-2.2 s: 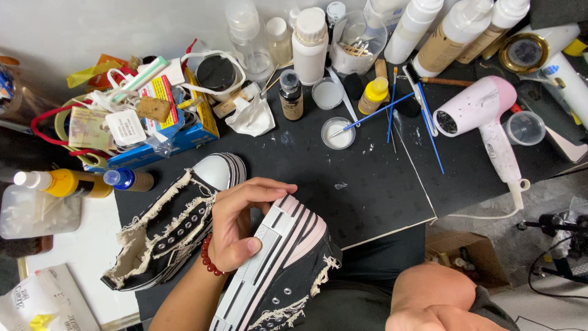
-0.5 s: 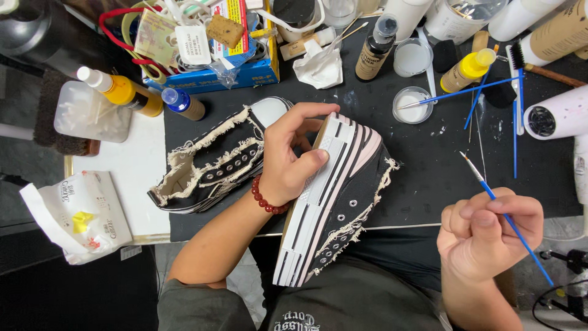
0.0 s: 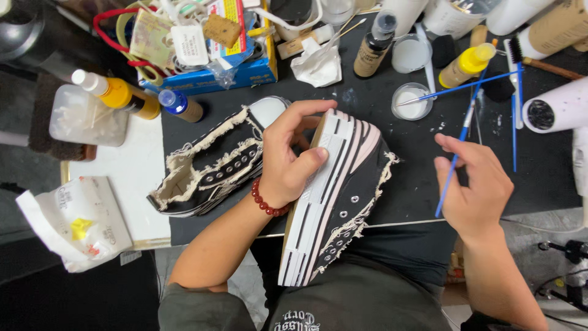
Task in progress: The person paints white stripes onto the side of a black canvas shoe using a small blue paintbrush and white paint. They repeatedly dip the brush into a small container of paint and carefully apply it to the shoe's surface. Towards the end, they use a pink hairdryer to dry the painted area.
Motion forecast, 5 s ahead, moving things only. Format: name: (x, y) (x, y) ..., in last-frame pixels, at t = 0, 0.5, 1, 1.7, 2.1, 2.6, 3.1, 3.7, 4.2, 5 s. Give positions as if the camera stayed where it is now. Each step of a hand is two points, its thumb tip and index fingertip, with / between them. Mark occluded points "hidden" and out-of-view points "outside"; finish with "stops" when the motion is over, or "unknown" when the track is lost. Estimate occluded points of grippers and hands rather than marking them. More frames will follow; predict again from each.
black canvas shoe with pink and white striped sole: (337, 196) (357, 223) (461, 270) (361, 239) (344, 226) (349, 206) (318, 155) (322, 128) (338, 132) (400, 163)
small blue paintbrush: (457, 154) (521, 171) (584, 78) (548, 91) (542, 91) (501, 85) (461, 87) (472, 85) (470, 85) outside
left hand: (321, 152)/(329, 106) (322, 192)/(343, 128) (368, 285)/(415, 235) (275, 209)/(348, 188) (249, 183)/(320, 172) (234, 202)/(316, 149) (259, 192)/(262, 96) (287, 178)/(247, 77) (308, 190)/(266, 82) (354, 227)/(338, 149)
right hand: (440, 158)/(448, 144) (495, 151)/(486, 142) (564, 61)/(526, 68) (527, 73)/(497, 85) (520, 74)/(492, 87) (482, 79)/(474, 84) (440, 90)/(444, 88) (440, 91)/(440, 89) (455, 84)/(452, 86) outside

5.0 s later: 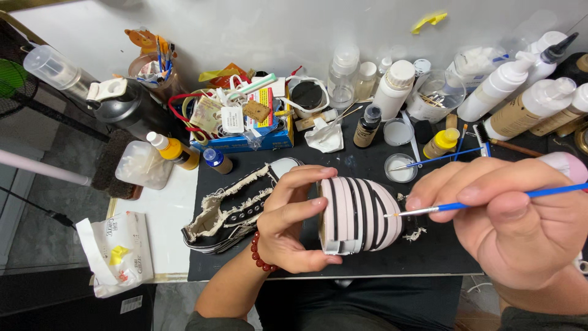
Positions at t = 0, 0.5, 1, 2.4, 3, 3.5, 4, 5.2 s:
black canvas shoe with pink and white striped sole: (366, 214) (358, 215) (357, 214) (357, 217) (358, 219) (359, 220) (361, 222) (363, 226)
small blue paintbrush: (492, 201) (463, 225) (459, 234) (455, 254) (456, 258) (453, 247) (457, 253) (459, 246)
left hand: (338, 260)/(324, 201) (340, 263)/(326, 214) (340, 262)/(326, 214) (337, 264)/(325, 219) (337, 266)/(326, 224) (337, 268)/(326, 227) (339, 269)/(328, 229) (342, 273)/(330, 235)
right hand: (521, 205)/(473, 198) (468, 233)/(435, 219) (454, 241)/(423, 229) (445, 263)/(419, 242) (452, 271)/(425, 248) (445, 257)/(421, 237) (452, 264)/(426, 241) (453, 253)/(430, 236)

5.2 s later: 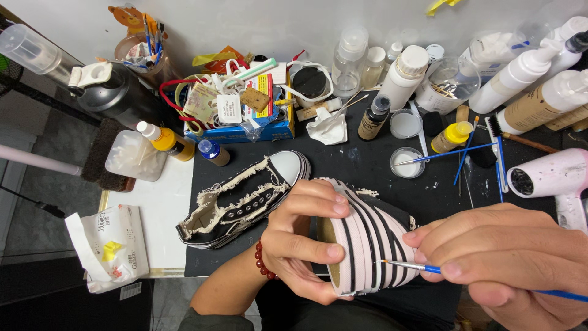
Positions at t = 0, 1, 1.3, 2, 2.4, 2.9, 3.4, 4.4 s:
black canvas shoe with pink and white striped sole: (374, 241) (357, 244) (356, 247) (357, 248) (363, 251) (355, 267) (359, 273) (358, 273)
small blue paintbrush: (492, 279) (463, 150) (442, 158) (480, 147) (519, 257) outside outside outside
left hand: (349, 291)/(338, 253) (328, 288)/(307, 239) (326, 294)/(307, 245) (328, 293)/(310, 247) (326, 297)/(319, 251) (317, 311)/(322, 273) (319, 317)/(327, 282) (318, 325)/(328, 287)
right hand: (485, 289)/(455, 263) (448, 154)/(445, 154) (429, 166)/(432, 166) (465, 147)/(461, 149) (551, 255)/(520, 248) outside/(468, 324) outside outside

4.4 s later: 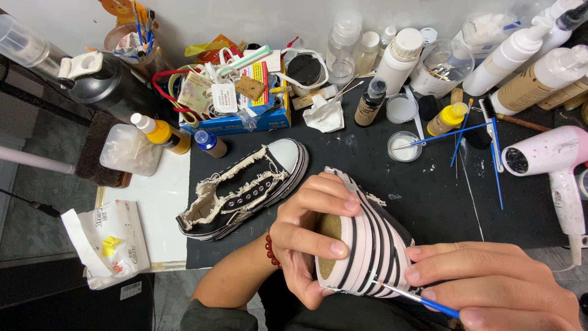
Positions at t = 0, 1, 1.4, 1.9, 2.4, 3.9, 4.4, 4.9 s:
small blue paintbrush: (462, 316) (445, 324) (459, 312) (459, 313) (458, 317) (459, 312) (464, 305) (459, 309)
right hand: (458, 322)/(472, 302) (439, 317)/(432, 291) (454, 316)/(441, 286) (462, 312)/(446, 288) (463, 312)/(439, 285) (464, 313)/(455, 291) (460, 314)/(464, 291) (462, 315)/(456, 292)

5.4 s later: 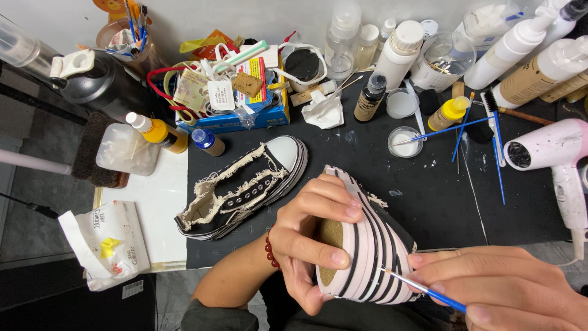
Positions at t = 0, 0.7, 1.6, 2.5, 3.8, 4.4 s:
small blue paintbrush: (467, 310) (472, 302) (474, 301) (497, 293) (487, 308) (488, 305)
right hand: (467, 313)/(463, 291) (455, 304)/(473, 283) (462, 298)/(477, 278) (516, 301)/(490, 265) (486, 310)/(470, 278) (466, 293)/(454, 270)

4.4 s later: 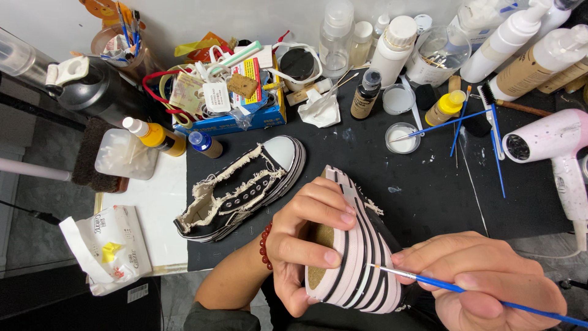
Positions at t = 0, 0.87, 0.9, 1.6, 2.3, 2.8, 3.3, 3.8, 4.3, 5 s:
black canvas shoe with pink and white striped sole: (357, 246) (356, 246) (356, 246) (354, 246) (352, 245) (352, 246) (356, 241) (370, 204) (349, 190) (343, 227)
small blue paintbrush: (483, 297) (477, 308) (477, 308) (461, 318) (458, 313) (451, 317) (493, 275) (455, 193) (434, 214) (489, 283)
left hand: (316, 297)/(331, 259) (317, 298)/(331, 261) (316, 298)/(330, 261) (315, 296)/(327, 258) (312, 296)/(328, 257) (313, 295)/(327, 256) (317, 288)/(325, 242) (335, 250)/(320, 171) (298, 228)/(313, 139) (291, 308)/(311, 221)
right hand: (461, 286)/(449, 263) (483, 313)/(467, 276) (485, 312)/(467, 275) (462, 320)/(464, 289) (443, 308)/(459, 285) (432, 312)/(455, 295) (526, 289)/(493, 250) (432, 222)/(457, 199) (381, 223)/(422, 201) (529, 308)/(481, 267)

